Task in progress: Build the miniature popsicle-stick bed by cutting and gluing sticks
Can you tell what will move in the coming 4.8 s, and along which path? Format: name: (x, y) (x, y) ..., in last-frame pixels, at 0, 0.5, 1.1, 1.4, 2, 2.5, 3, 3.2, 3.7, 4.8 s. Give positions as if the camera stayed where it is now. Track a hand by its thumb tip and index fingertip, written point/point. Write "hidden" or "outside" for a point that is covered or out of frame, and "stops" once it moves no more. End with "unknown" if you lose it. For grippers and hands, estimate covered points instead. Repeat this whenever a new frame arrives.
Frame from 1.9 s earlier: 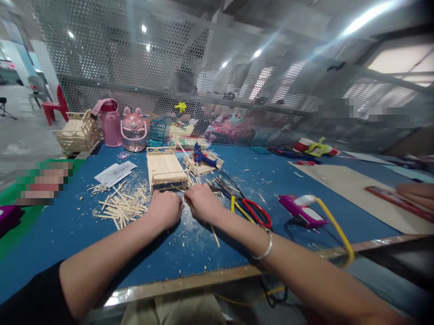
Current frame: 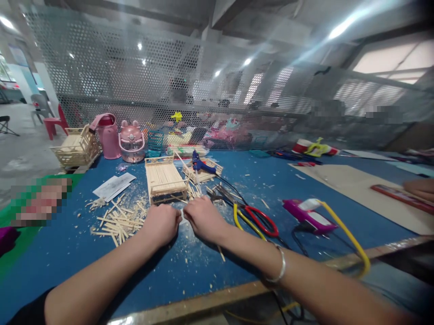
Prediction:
small wooden stick piece: hidden hidden hidden hidden hidden hidden (189, 202) (188, 205) (191, 207) (193, 212)
left hand: (178, 216)/(176, 224) (178, 216)/(175, 224) (179, 217)/(176, 222) (179, 217)/(176, 222) (179, 217)/(175, 222) (179, 217)/(176, 222) (186, 209)/(188, 207) (190, 206)/(191, 210) (190, 207)/(194, 211) (192, 214)/(195, 225)
right hand: (186, 213)/(187, 218) (186, 213)/(187, 218) (184, 210)/(185, 214) (186, 209)/(186, 214) (184, 211)/(187, 215) (187, 214)/(189, 219) (190, 202)/(192, 205) (188, 206)/(188, 207) (186, 218)/(179, 199) (194, 208)/(193, 213)

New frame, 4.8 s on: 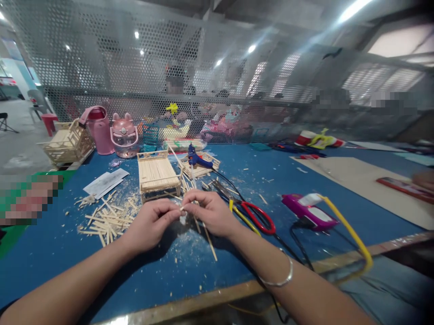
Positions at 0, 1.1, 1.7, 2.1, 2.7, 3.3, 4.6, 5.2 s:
blue hot glue gun: (196, 160) (196, 160) (196, 160) (196, 160) (196, 160) (196, 160) (202, 148) (203, 153)
small wooden stick piece: (182, 209) (143, 186) (144, 186) (149, 187) (147, 188) (153, 195) hidden hidden
left hand: (181, 212)/(184, 223) (144, 190)/(145, 190) (145, 188)/(148, 189) (147, 190)/(150, 191) (147, 191)/(150, 190) (149, 199)/(153, 196) (127, 179)/(132, 189) (136, 186)/(139, 197)
right hand: (182, 206)/(182, 211) (147, 184)/(144, 187) (162, 183)/(152, 177) (160, 187)/(154, 188) (149, 189)/(145, 189) (153, 197)/(153, 204) (200, 158)/(199, 158) (200, 164)/(197, 161)

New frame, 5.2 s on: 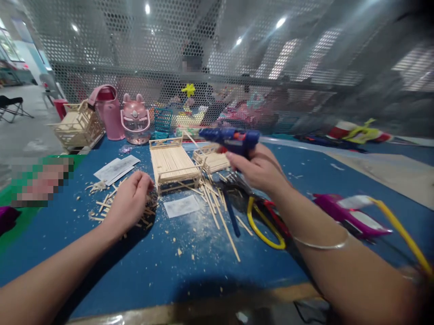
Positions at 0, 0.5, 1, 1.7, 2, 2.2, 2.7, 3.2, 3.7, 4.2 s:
blue hot glue gun: (232, 139) (272, 129) (196, 172) (195, 173) (196, 173) (195, 173) (195, 176) (245, 147) (216, 148) (216, 153)
miniature wooden stick bed: (173, 164) (173, 164) (173, 164) (173, 164) (173, 164) (173, 164) (173, 164) (173, 164) (173, 164) (162, 168)
small wooden stick piece: hidden hidden hidden (153, 172) (153, 171) (152, 171) (154, 174) (153, 173) (165, 182) (168, 187)
left hand: (151, 174)/(153, 186) (149, 173)/(150, 183) (149, 172)/(149, 178) (151, 173)/(154, 174) (151, 174)/(153, 172) (152, 174)/(154, 172) (154, 174)/(152, 179) (155, 174)/(154, 180) (165, 183)/(164, 189) (170, 186)/(170, 197)
right hand: (228, 153)/(222, 150) (265, 150)/(259, 160) (201, 183)/(199, 189) (199, 184)/(198, 190) (198, 185)/(193, 185) (198, 186)/(193, 185) (198, 185)/(193, 186) (247, 163)/(238, 152) (224, 157)/(216, 146) (184, 173)/(179, 171)

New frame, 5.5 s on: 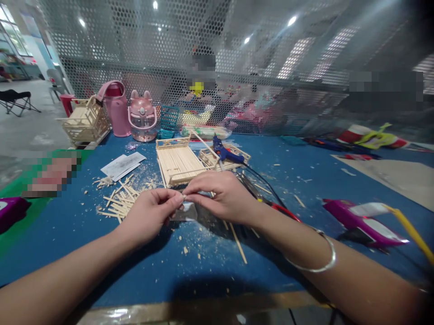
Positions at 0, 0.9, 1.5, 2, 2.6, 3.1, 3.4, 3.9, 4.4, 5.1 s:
small wooden stick piece: (184, 196) (175, 179) (174, 179) (175, 179) (174, 179) (175, 181) (175, 181) (174, 180) (177, 181) hidden
left hand: (188, 196)/(182, 210) (174, 188)/(169, 184) (175, 187)/(170, 187) (177, 189)/(172, 182) (176, 189)/(172, 182) (175, 190)/(174, 183) (176, 190)/(173, 183) (175, 189)/(170, 180) (152, 165)/(148, 172) (146, 159)/(144, 159)
right hand: (186, 197)/(184, 200) (183, 182)/(176, 180) (179, 183)/(172, 182) (179, 178)/(176, 185) (179, 180)/(175, 182) (182, 184)/(175, 183) (181, 184)/(176, 183) (181, 184)/(173, 180) (194, 178)/(190, 180) (217, 173)/(214, 153)

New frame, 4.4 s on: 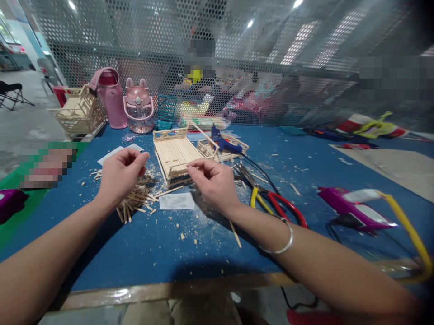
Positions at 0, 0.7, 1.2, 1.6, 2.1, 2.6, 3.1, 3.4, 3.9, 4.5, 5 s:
left hand: (149, 155)/(145, 162) (142, 149)/(141, 149) (142, 156)/(140, 163) (139, 150)/(133, 164) (134, 150)/(132, 142) (71, 130)/(82, 142) (127, 147)/(125, 151) (151, 174)/(153, 167) (166, 178)/(161, 173) (167, 176)/(162, 168) (167, 173)/(164, 172)
right hand: (191, 167)/(187, 169) (214, 162)/(211, 142) (209, 165)/(204, 144) (215, 162)/(215, 140) (217, 160)/(215, 141) (203, 140)/(197, 136) (175, 158)/(170, 158) (177, 158)/(169, 157) (173, 144)/(172, 149) (175, 169)/(170, 169) (173, 169)/(172, 170)

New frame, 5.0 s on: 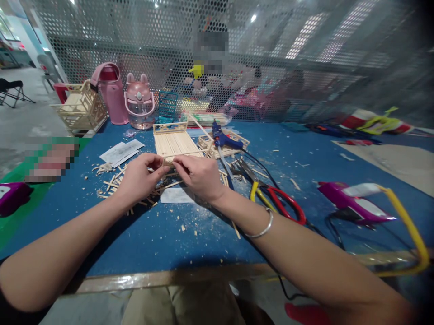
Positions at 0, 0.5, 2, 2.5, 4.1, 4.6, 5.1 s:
blue hot glue gun: hidden hidden (223, 136) (229, 129) (221, 159) (212, 160) (210, 162)
left hand: (168, 167)/(165, 167) (167, 167)/(165, 166) (183, 184)/(178, 199) (194, 206)/(187, 215) (147, 146)/(147, 156) unknown
right hand: (175, 163)/(173, 164) (174, 163)/(173, 165) (235, 141)/(228, 131) (229, 136)/(228, 135) (222, 171)/(213, 168) (214, 172)/(204, 168) (212, 173)/(205, 171)

